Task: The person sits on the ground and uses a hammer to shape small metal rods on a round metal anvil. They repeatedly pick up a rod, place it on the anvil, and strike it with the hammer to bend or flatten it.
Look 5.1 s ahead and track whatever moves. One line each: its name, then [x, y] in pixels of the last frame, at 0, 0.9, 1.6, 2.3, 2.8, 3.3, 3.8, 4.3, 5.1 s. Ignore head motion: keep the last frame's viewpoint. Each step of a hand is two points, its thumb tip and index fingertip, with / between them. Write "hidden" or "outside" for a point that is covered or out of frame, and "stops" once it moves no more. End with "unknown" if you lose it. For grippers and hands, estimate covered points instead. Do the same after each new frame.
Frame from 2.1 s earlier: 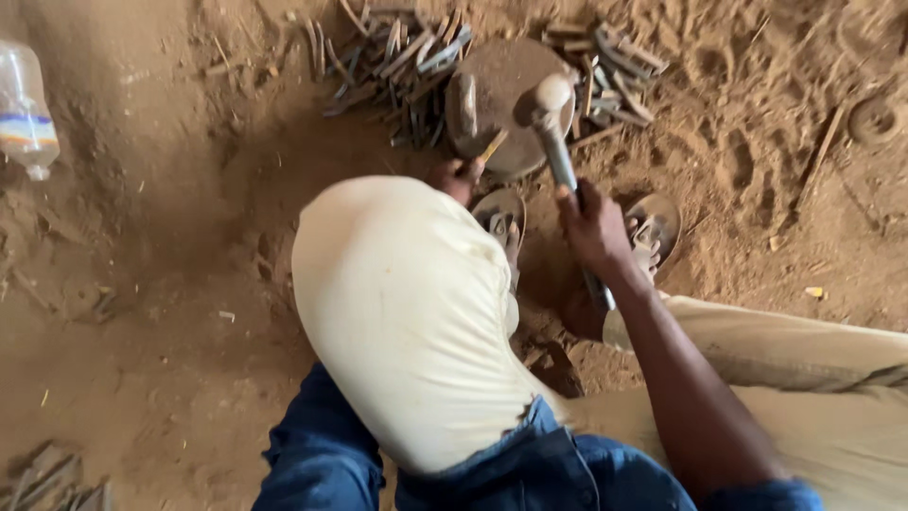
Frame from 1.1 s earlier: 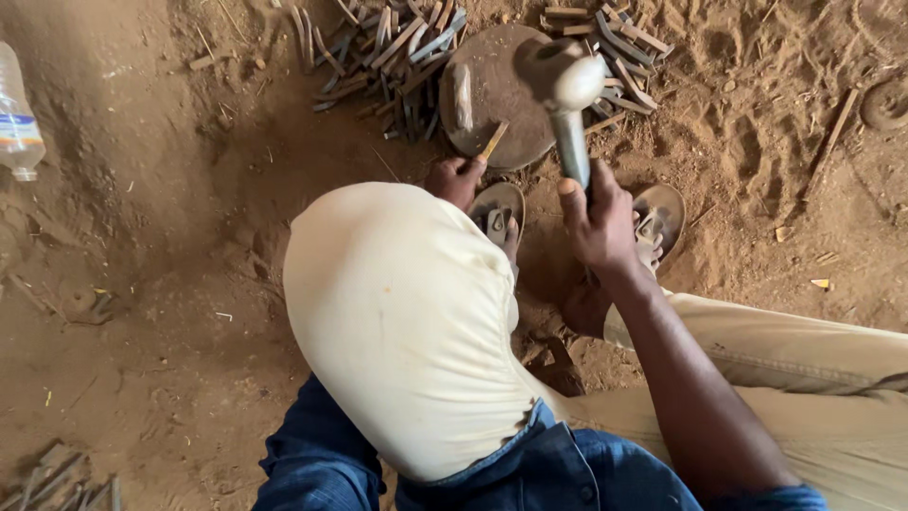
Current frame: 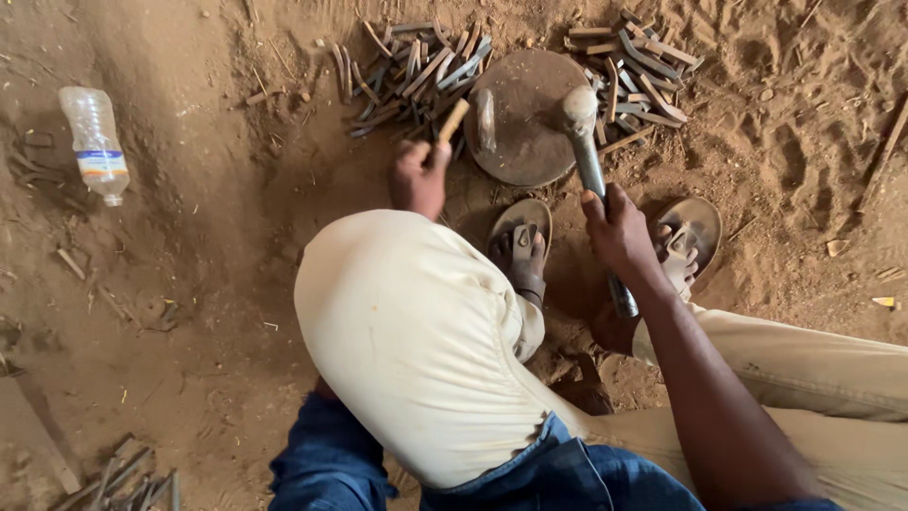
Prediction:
metal-handled hammer: [586, 153] [532, 153] [507, 133] [578, 147] [592, 162] [591, 158] [588, 152] [574, 156] [572, 151]
short rusty metal rod: hidden hidden hidden [503, 88] [515, 92] [528, 111] [544, 62] [505, 122] [515, 158]
left hand: [447, 147]/[434, 163] [643, 37]/[633, 36] [615, 68]/[605, 93] [484, 105]/[476, 106] [503, 119]/[503, 126] [532, 115]/[523, 148] [554, 86]/[556, 85] [520, 115]/[497, 100] [507, 158]/[498, 170]
right hand: [585, 193]/[595, 207] [520, 202]/[533, 203] [505, 215]/[520, 206] [549, 193]/[543, 198] [556, 199]/[555, 202] [551, 200]/[556, 205] [547, 201]/[553, 206] [547, 208]/[551, 206] [566, 188]/[573, 196]

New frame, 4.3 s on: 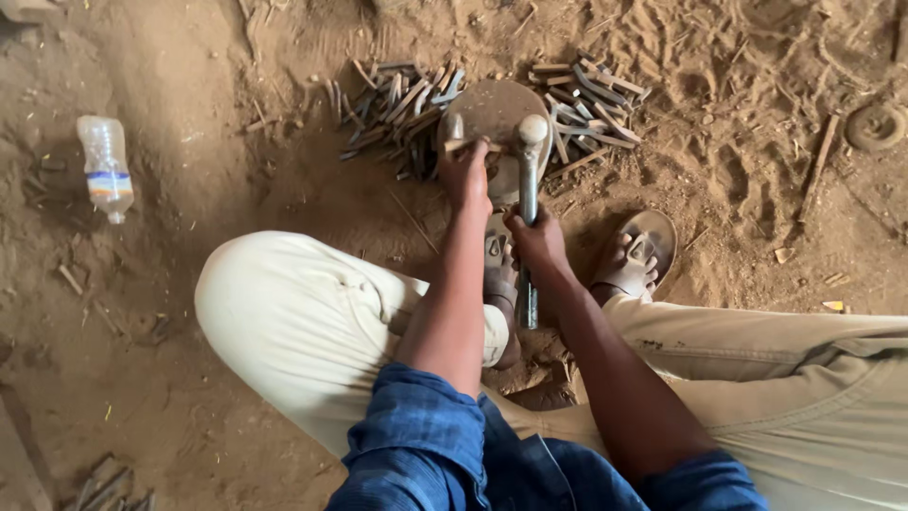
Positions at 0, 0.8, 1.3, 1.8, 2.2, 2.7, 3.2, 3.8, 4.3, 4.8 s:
metal-handled hammer: [529, 170] [526, 165] [513, 165] [509, 175] [517, 149] [534, 147] [516, 155] [532, 148] [540, 148] [539, 151]
short rusty metal rod: [471, 145] [485, 179] [493, 172] [491, 176] [493, 175] [491, 173] [492, 169] [489, 166] [491, 134] [463, 107]
left hand: [483, 138]/[464, 127] [477, 179]/[471, 190] [485, 179]/[478, 194] [486, 178]/[482, 193] [485, 181]/[481, 195] [481, 180]/[479, 199] [481, 177]/[482, 191] [479, 173]/[483, 191] [498, 141]/[500, 139] [476, 120]/[469, 105]
right hand: [508, 216]/[513, 216] [522, 196]/[532, 206] [521, 185]/[536, 181] [515, 194]/[528, 191] [521, 179]/[527, 172] [540, 176]/[548, 172] [521, 179]/[532, 172] [539, 185]/[545, 180] [545, 178]/[552, 175] [542, 176]/[550, 176]

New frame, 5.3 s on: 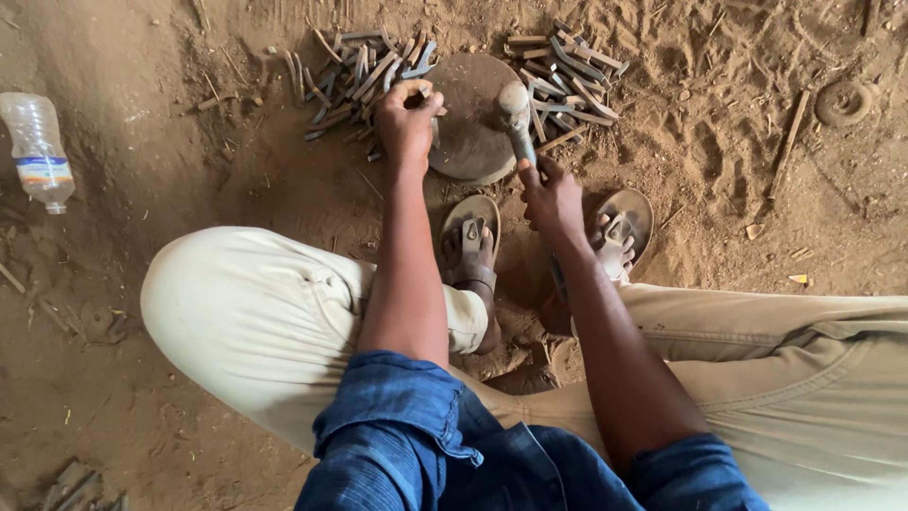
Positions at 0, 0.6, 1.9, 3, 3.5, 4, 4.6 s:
metal-handled hammer: [519, 136] [502, 131] [524, 136] [473, 120] [492, 130] [512, 140] [523, 147]
short rusty metal rod: [430, 102] [451, 115] [410, 94] hidden hidden hidden hidden
short gray metal rod: hidden hidden hidden hidden hidden [508, 33] [461, 135]
left hand: [438, 99]/[431, 90] [443, 108]/[431, 95] [400, 88]/[387, 92] [596, 62]/[598, 68] [594, 71]/[600, 75] outside/[483, 9] [440, 119]/[421, 129]
right hand: [523, 164]/[541, 158] [508, 159]/[518, 148] [520, 162]/[526, 158] [514, 181]/[504, 180] [507, 184]/[513, 161] [506, 172]/[518, 160] [520, 172]/[521, 172]

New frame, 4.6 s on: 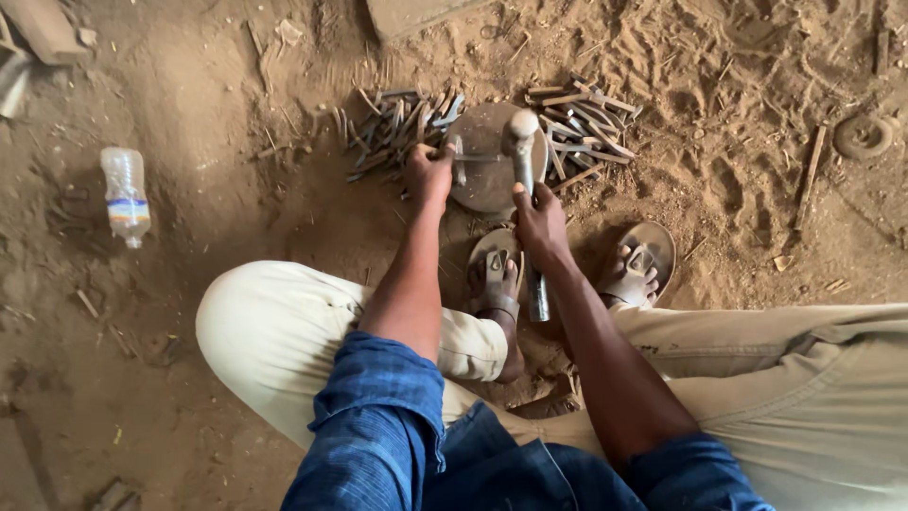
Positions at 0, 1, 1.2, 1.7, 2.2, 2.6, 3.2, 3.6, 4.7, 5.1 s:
metal-handled hammer: [522, 163] [520, 156] [504, 167] [575, 150] [517, 169] [571, 141] [531, 172] stops
short gray metal rod: [472, 159] [477, 149] [471, 152] [479, 154] [471, 150] [476, 154] [475, 137] [473, 138] [465, 154] [484, 173]
left hand: [452, 144]/[436, 155] [457, 137]/[445, 149] [457, 138]/[444, 145] [455, 141]/[442, 154] [448, 140]/[436, 155] [454, 143]/[443, 157] [461, 131]/[454, 133] [461, 132]/[454, 130] [474, 176]/[461, 171] [490, 192]/[483, 202]
right hand: [519, 185]/[524, 187] [511, 182]/[513, 182] [503, 189]/[511, 197] [534, 183]/[531, 176] [512, 188]/[511, 208] [543, 169]/[541, 166] [521, 190]/[521, 211] stops

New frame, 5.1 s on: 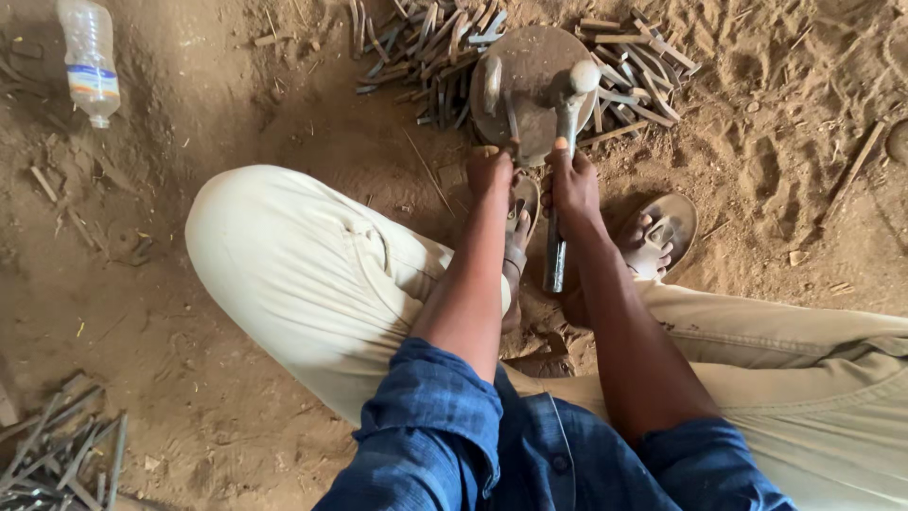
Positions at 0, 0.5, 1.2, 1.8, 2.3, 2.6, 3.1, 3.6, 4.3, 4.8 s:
metal-handled hammer: [569, 119] [586, 111] [601, 103] [541, 106] [551, 112] [571, 122] [575, 108] [555, 88] [624, 43] [577, 88]
short gray metal rod: [511, 118] [516, 118] [531, 111] [533, 115] [517, 109] [525, 119] [519, 111] [512, 111] [528, 93] [516, 96]
left hand: [514, 141]/[503, 151] [531, 146]/[519, 152] [523, 132]/[500, 140] [527, 131]/[489, 142] [525, 134]/[488, 147] [525, 137]/[501, 143] [523, 133]/[537, 141] [517, 136]/[484, 149] [526, 119]/[498, 130] [517, 117]/[504, 149]
right hand: [560, 146]/[549, 164] [575, 139]/[562, 158] [593, 127]/[585, 150] [550, 126]/[559, 147] [576, 127]/[573, 146] [566, 140]/[579, 159] [573, 136]/[577, 158] [551, 122]/[556, 141] [581, 83]/[566, 89] [574, 122]/[580, 147]

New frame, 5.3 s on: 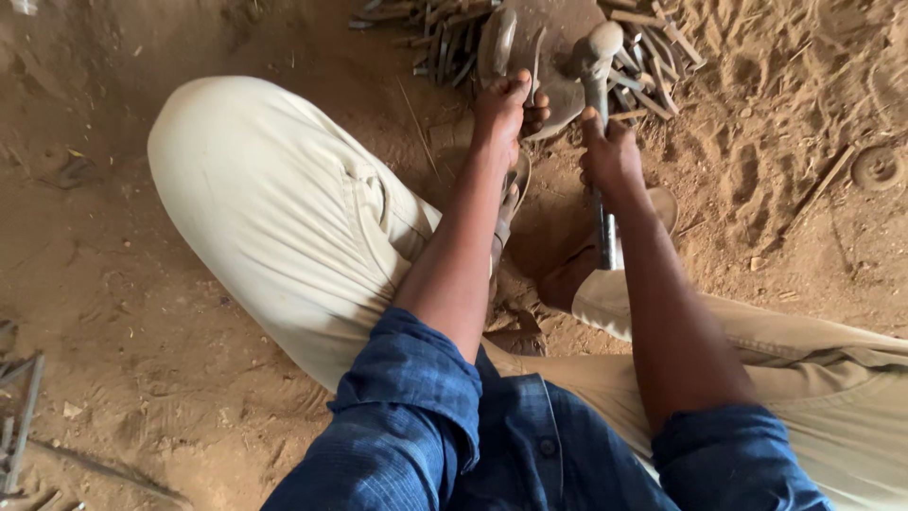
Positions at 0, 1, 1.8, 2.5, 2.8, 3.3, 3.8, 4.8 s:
metal-handled hammer: [596, 85] [591, 104] [549, 77] [568, 73] [546, 90] [606, 103] [597, 96] [610, 87]
short gray metal rod: [536, 64] [469, 24] hidden hidden hidden hidden hidden hidden
curved brown metal rod: hidden hidden hidden hidden hidden [546, 103] [529, 111] [541, 108]
left hand: [527, 74]/[532, 83] [443, 9]/[450, 38] [673, 54]/[674, 55] [640, 92]/[640, 87] [690, 12]/[688, 11] [532, 128]/[520, 121] [522, 130]/[522, 149] [535, 125]/[530, 147]
right hand: [588, 112]/[586, 140] [580, 127]/[579, 157] [552, 153]/[559, 159] [559, 146]/[556, 157] [560, 148]/[561, 154] [589, 127]/[580, 156] [589, 129]/[589, 133] [593, 112]/[592, 119]

